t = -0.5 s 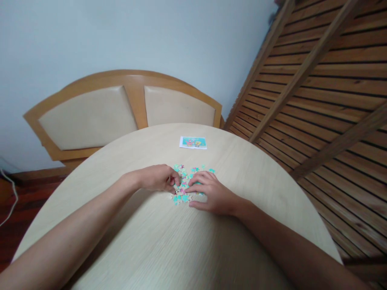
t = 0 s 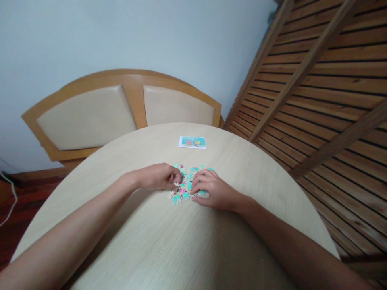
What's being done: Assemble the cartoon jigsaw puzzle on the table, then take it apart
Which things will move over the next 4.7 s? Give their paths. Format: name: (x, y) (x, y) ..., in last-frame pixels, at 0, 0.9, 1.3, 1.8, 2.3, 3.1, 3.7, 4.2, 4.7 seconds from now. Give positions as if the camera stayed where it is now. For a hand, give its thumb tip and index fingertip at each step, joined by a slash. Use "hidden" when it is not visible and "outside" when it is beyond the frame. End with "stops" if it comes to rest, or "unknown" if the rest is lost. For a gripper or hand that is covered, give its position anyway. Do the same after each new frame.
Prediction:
left hand: (177, 190)/(176, 187) (184, 187)/(186, 190) (171, 196)/(176, 190) (169, 197)/(174, 196) (180, 181)/(180, 183) (187, 182)/(188, 185) (181, 200)/(182, 197) (183, 201)/(181, 202) (191, 187)/(186, 189)
right hand: (193, 200)/(192, 197) (200, 180)/(197, 180) (188, 204)/(183, 196) (192, 200)/(188, 200) (192, 213)/(196, 214) (197, 185)/(198, 188) (205, 177)/(204, 178) (198, 183)/(198, 182) (188, 191)/(190, 192)

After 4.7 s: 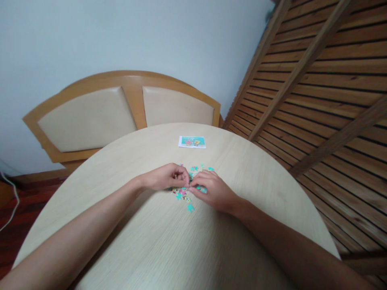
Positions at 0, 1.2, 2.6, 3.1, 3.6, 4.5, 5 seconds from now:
left hand: (191, 186)/(186, 188) (183, 174)/(183, 162) (183, 184)/(183, 167) (184, 185)/(182, 168) (188, 191)/(183, 169) (178, 175)/(179, 167) (183, 185)/(183, 169)
right hand: (188, 190)/(190, 191) (202, 183)/(206, 166) (200, 184)/(193, 173) (195, 189)/(192, 171) (194, 192)/(191, 176) (190, 201)/(182, 189) (188, 206)/(183, 181)

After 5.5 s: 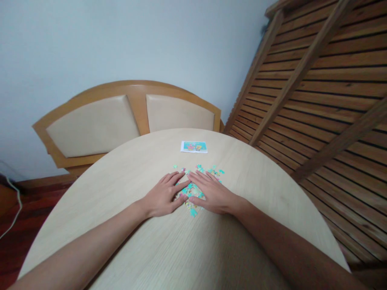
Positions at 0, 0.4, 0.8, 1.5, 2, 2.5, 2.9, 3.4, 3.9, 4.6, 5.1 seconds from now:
pile of colorful jigsaw pieces: (193, 191) (194, 193) (193, 191) (193, 192) (195, 195) (191, 195) (190, 190) (190, 181) (193, 180) (191, 184) (191, 180)
left hand: (187, 198)/(192, 181) (187, 197)/(191, 179) (189, 201)/(193, 177) (190, 198)/(188, 176) (194, 218)/(191, 182) (185, 185)/(187, 170) (187, 189)/(187, 174) (187, 192)/(189, 176) (188, 192)/(189, 175) (187, 221)/(191, 180) (192, 194)/(187, 165)
right hand: (188, 201)/(187, 177) (193, 193)/(194, 177) (192, 200)/(191, 179) (194, 211)/(190, 185) (191, 186)/(191, 167) (184, 211)/(186, 183) (182, 213)/(188, 183) (188, 184)/(189, 168) (185, 225)/(184, 194) (191, 203)/(192, 173) (191, 200)/(193, 164)

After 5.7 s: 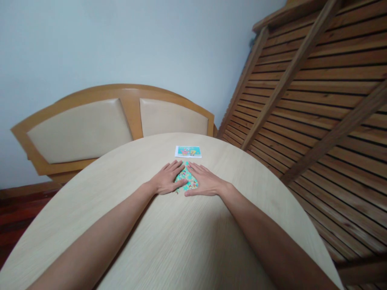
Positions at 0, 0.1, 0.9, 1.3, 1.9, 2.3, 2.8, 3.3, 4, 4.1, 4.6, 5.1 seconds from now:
pile of colorful jigsaw pieces: (187, 180) (188, 180) (188, 180) (190, 179) (190, 178) (186, 180) (184, 176) (184, 177) (185, 174) stops
left hand: (187, 182)/(186, 165) (187, 181)/(187, 166) (185, 181)/(188, 168) (190, 183)/(191, 183) (184, 181)/(184, 182) (184, 173)/(184, 166) (181, 167)/(181, 160) (181, 190)/(174, 168) (181, 185)/(175, 167) (184, 183)/(177, 166) (176, 180)/(176, 165) (181, 183)/(183, 176)
right hand: (185, 197)/(186, 166) (185, 198)/(185, 168) (189, 179)/(188, 180) (192, 172)/(191, 173) (187, 188)/(186, 168) (181, 196)/(183, 164) (178, 189)/(178, 165) (187, 197)/(196, 171) (192, 184)/(196, 168) (192, 183)/(194, 168) (197, 181)/(200, 166) (200, 178)/(198, 170)

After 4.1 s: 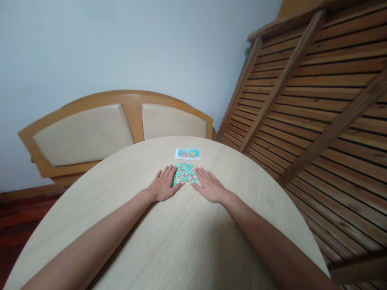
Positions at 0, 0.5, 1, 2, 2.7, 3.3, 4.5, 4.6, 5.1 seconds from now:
yellow and black jigsaw piece: hidden hidden hidden (184, 183) (184, 183) (184, 183) (197, 194) (197, 196) (197, 201)
left hand: (183, 183)/(177, 167) (176, 181)/(176, 167) (181, 183)/(183, 177) (175, 195)/(173, 185) (180, 203)/(189, 191) (180, 210)/(195, 200) (182, 205)/(193, 202) (182, 206)/(195, 201) (181, 208)/(193, 200)
right hand: (191, 183)/(193, 169) (196, 182)/(199, 167) (199, 179)/(197, 171) (201, 189)/(200, 176) (193, 203)/(187, 198) (196, 190)/(192, 188) (197, 199)/(195, 194) (198, 199)/(194, 197) (198, 205)/(196, 202)

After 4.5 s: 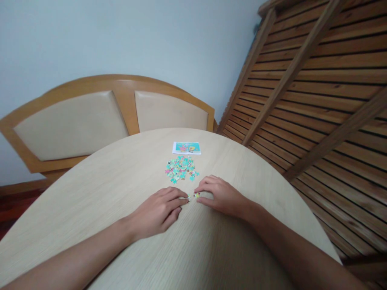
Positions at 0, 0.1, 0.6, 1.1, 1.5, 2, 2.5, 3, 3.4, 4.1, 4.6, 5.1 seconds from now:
yellow and black jigsaw piece: (197, 195) (196, 198) (196, 204) stops
turquoise and yellow jigsaw piece: hidden hidden hidden hidden hidden hidden hidden (193, 173) (192, 173) (192, 172) (197, 186) (189, 191)
left hand: (180, 208)/(192, 204) (180, 210)/(194, 203) (178, 211)/(192, 201) (180, 214)/(194, 200) (181, 216)/(196, 200) (181, 217)/(195, 201) (185, 220)/(196, 203) (185, 219)/(195, 203) (186, 219)/(196, 204) (186, 217)/(196, 203) (185, 216)/(195, 203) (180, 210)/(191, 195)
right hand: (197, 200)/(194, 194) (197, 200)/(193, 197) (198, 207)/(196, 204) (199, 208)/(200, 203) (195, 206)/(195, 202) (195, 205)/(194, 204) (196, 197)/(195, 198) (200, 185)/(199, 182) (194, 188)/(188, 175) (197, 186)/(190, 175) (198, 190)/(196, 184) (195, 197)/(187, 191)

